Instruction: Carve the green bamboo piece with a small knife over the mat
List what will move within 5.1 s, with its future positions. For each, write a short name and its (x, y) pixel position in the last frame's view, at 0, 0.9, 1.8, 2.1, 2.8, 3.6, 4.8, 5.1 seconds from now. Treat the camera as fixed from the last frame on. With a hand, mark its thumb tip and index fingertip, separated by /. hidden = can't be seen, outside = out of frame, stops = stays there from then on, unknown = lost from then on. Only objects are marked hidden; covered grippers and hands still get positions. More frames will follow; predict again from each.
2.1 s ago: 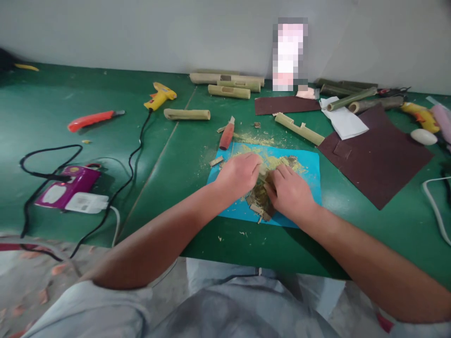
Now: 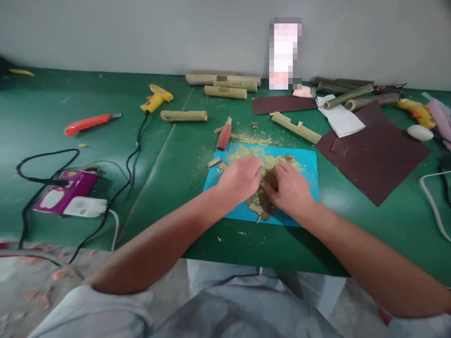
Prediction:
short green bamboo tube with slot: (268, 175) (270, 165) (268, 168) (270, 170) (269, 172) (270, 179) stops
left hand: (258, 168)/(258, 175) (253, 161)/(259, 160) (255, 160)/(259, 160) (253, 160)/(257, 160) (253, 162)/(256, 162) (253, 165)/(256, 164) (255, 166)/(257, 165) (255, 171)/(257, 171)
right hand: (267, 180)/(269, 182) (278, 167)/(273, 168) (271, 167)/(271, 171) (269, 171)/(272, 170) (274, 177)/(271, 172) (266, 184)/(269, 177) (268, 174)/(271, 174) (270, 179)/(273, 176)

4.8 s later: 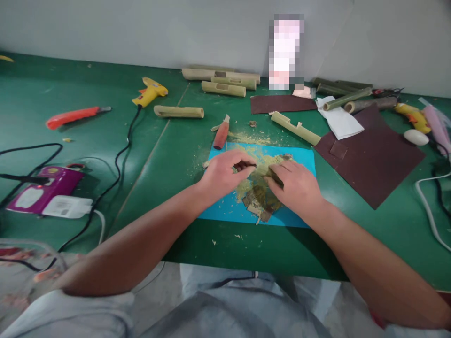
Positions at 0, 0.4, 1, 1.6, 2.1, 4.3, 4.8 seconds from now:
left hand: (254, 167)/(255, 167) (254, 172)/(256, 172) (252, 173)/(253, 174) (260, 173)/(254, 179) unknown

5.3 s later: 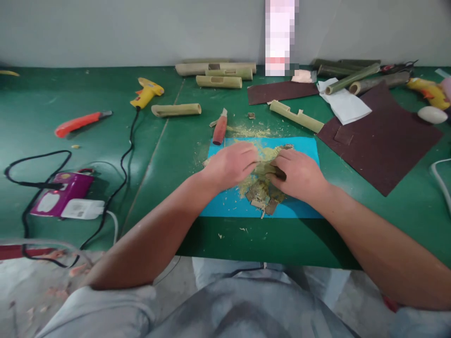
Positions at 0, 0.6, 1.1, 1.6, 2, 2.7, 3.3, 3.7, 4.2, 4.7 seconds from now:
worn folded sandpaper scrap: hidden (245, 157) (243, 156) (244, 159) (247, 163) (248, 167) (247, 164) (247, 166) (247, 166) (249, 170)
left hand: (260, 163)/(257, 168) (256, 158)/(261, 157) (256, 158)/(255, 159) (257, 161)/(259, 161) (259, 165)/(262, 163) (259, 165)/(264, 167) (261, 167)/(263, 165) (262, 167)/(262, 167) (261, 166)/(261, 169) (262, 168)/(264, 170)
right hand: (271, 172)/(274, 173) (268, 168)/(271, 168) (269, 169)/(268, 165) (272, 174)/(270, 170) stops

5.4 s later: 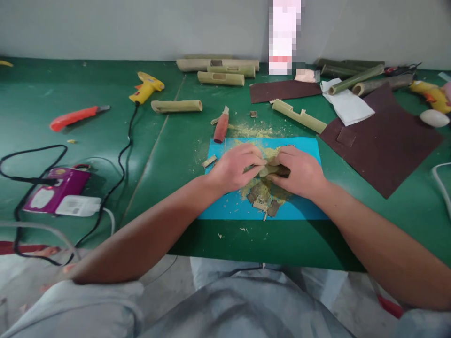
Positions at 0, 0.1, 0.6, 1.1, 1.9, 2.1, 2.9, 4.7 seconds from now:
short green bamboo tube with slot: (275, 169) (276, 171) (277, 170) (276, 169) (276, 169) (276, 169) (277, 168) (281, 159)
worn folded sandpaper scrap: (250, 168) (250, 176) (250, 170) (250, 177) (250, 172) (251, 173) hidden (241, 152)
left hand: (263, 169)/(265, 170) (263, 171)/(266, 173) (262, 170)/(265, 171) (262, 171)/(266, 173) (264, 172)/(266, 171) (265, 171)/(265, 173) (264, 171)/(265, 174) (248, 152)/(252, 148)

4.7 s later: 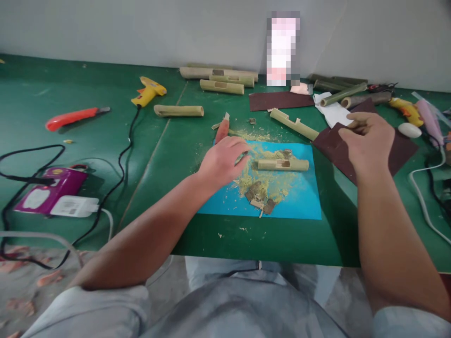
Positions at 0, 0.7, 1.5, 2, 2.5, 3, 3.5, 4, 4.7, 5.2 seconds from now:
small square of brown sandpaper with dark backing: hidden (268, 172) (263, 167) (266, 163) (268, 170) (266, 176) (269, 170) (271, 167) (265, 163) (265, 167)
left hand: (249, 155)/(253, 152) (268, 183)/(272, 159) (268, 175)/(259, 178) (268, 167)/(263, 177) (266, 173)/(264, 177) (263, 171)/(256, 181) (262, 165)/(258, 174) (266, 171)/(263, 165) (255, 160)/(257, 152) (266, 173)/(268, 166)

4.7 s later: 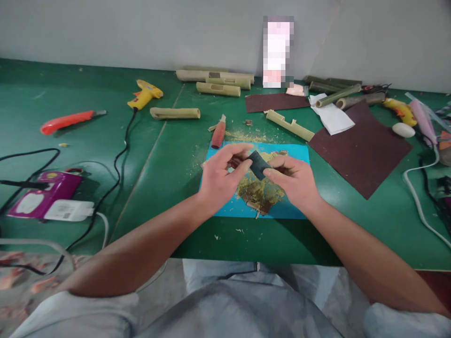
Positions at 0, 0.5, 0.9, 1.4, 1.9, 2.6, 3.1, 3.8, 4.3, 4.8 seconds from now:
small square of brown sandpaper with dark backing: (259, 164) (258, 169) (257, 171) (257, 171) (258, 173) (261, 176) (262, 172) (260, 164) stops
left hand: (250, 161)/(252, 154) (261, 174)/(264, 167) (259, 174)/(259, 178) (260, 176)/(257, 186) (262, 179)/(259, 189) (264, 177)/(258, 192) (262, 178)/(255, 180) (259, 171)/(262, 158) stops
right hand: (264, 171)/(268, 173) (264, 171)/(268, 167) (264, 173)/(265, 169) (264, 173)/(268, 175) (263, 176)/(268, 177) (262, 174)/(275, 180) (268, 165)/(276, 174) (268, 167)/(271, 174) stops

